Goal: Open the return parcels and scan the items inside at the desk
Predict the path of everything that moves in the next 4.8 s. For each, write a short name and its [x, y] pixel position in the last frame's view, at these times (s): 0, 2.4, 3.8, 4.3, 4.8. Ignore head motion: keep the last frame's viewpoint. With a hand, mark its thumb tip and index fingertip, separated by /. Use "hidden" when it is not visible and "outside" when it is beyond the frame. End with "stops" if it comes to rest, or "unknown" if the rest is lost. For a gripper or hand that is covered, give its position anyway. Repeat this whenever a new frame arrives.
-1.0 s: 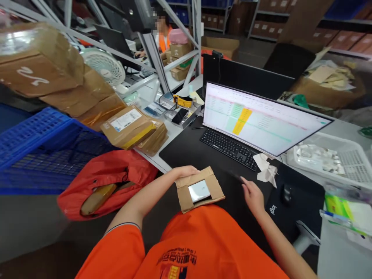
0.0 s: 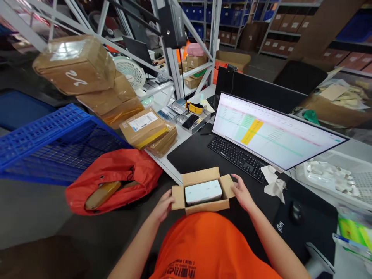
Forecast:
plain brown cardboard box: [203, 193] [187, 158] stops
pale blue product box: [203, 192] [227, 181] [224, 186] [209, 196] hidden
grey handheld barcode scanner: [319, 262] [314, 254] [288, 234] hidden hidden
left hand: [177, 201]/[179, 190] [220, 192]/[211, 184] [219, 201]/[207, 191] [203, 209]/[196, 196] unknown
right hand: [232, 187]/[231, 175] [299, 239]/[293, 237] [276, 235]/[278, 233] unknown

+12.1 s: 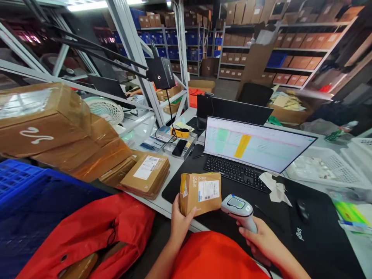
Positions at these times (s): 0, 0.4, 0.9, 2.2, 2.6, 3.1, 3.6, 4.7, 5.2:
cardboard parcel with yellow tape: [201, 193] [199, 196] [211, 210] [214, 207] [215, 208] [213, 208] [205, 206] [217, 210] [215, 210]
grey handheld barcode scanner: [240, 212] [289, 241] [342, 272] stops
thin black utility knife: [267, 217] [267, 217] [267, 217] [267, 217] [263, 213] [216, 198] [202, 203] hidden hidden
left hand: [193, 206]/[179, 194] [183, 192]/[180, 189] [203, 187]/[202, 202] [202, 211]/[212, 203] [209, 211]/[216, 204] [208, 215]/[212, 212] [207, 216]/[208, 217] [211, 214]/[209, 212] [198, 214]/[199, 205]

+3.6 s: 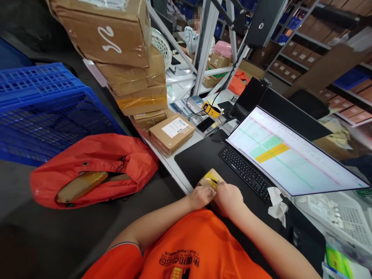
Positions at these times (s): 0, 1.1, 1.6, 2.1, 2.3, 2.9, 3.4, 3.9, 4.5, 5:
cardboard parcel with yellow tape: [213, 186] [222, 195] [220, 194] [218, 197] [218, 196] [218, 197] [219, 195] [217, 192] [215, 197] [219, 195]
thin black utility knife: [213, 182] hidden hidden hidden hidden hidden hidden hidden hidden [247, 214]
left hand: [214, 195]/[213, 196] [216, 196]/[215, 193] [205, 189]/[208, 182] [204, 188]/[210, 183] [201, 190]/[208, 187] [209, 191]/[203, 192] [213, 193]/[215, 191] [222, 199]/[219, 201] [207, 213]/[213, 209] [227, 198]/[234, 190]
right hand: [220, 189]/[220, 189] [240, 193]/[238, 187] [220, 189]/[217, 179] [220, 188]/[217, 180] [219, 189]/[217, 180] [221, 184]/[220, 178] [228, 181]/[224, 180] [227, 191]/[223, 185] [247, 200]/[243, 194] [249, 223]/[247, 218]

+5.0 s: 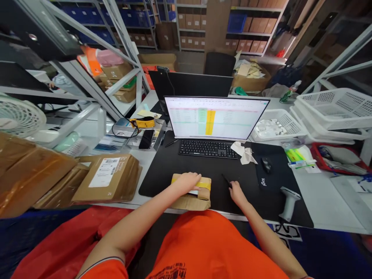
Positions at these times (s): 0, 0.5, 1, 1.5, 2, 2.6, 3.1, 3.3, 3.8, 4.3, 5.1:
cardboard parcel with yellow tape: [191, 192] [190, 198] [182, 187] [184, 179] [184, 179] [181, 182] [179, 184] [179, 183] [180, 187] [183, 186] [160, 178]
pale blue product box: [193, 192] [186, 190] [179, 187] [182, 177] [182, 178] [180, 180] [178, 180] [178, 182] [178, 185] [178, 185] [213, 175]
thin black utility knife: [227, 182] [218, 195] [236, 174] [198, 205] [199, 199] [231, 183] [238, 184] stops
left hand: [199, 189]/[201, 177] [200, 192]/[200, 182] [177, 174]/[176, 169] [173, 172]/[171, 172] [174, 173]/[172, 172] [164, 181]/[158, 174] [173, 171]/[172, 166] [165, 163]/[164, 170] [156, 166]/[158, 175] [156, 170]/[155, 181] [154, 185]/[148, 175]
right hand: [231, 188]/[228, 185] [225, 196]/[219, 189] [238, 180]/[236, 173] [203, 208]/[200, 196] [203, 202]/[200, 196] [232, 187]/[232, 183] [183, 197]/[179, 191] [186, 189]/[189, 192] [200, 196]/[189, 187] [190, 199]/[181, 177] [224, 191]/[220, 175]

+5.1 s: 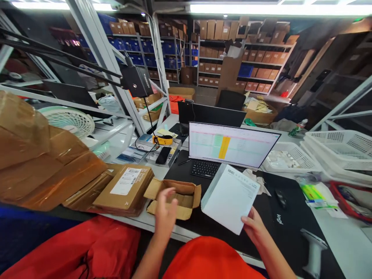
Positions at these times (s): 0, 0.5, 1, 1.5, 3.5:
pale blue product box: [230, 198] [233, 217] [236, 204] [233, 201] [227, 220]
grey handheld barcode scanner: [314, 250] [314, 250] [299, 235] [285, 220] [319, 236]
left hand: [175, 199]/[170, 188] [202, 218]/[212, 218] [223, 219]/[218, 199] [228, 215]/[216, 200] [226, 233]/[219, 218]

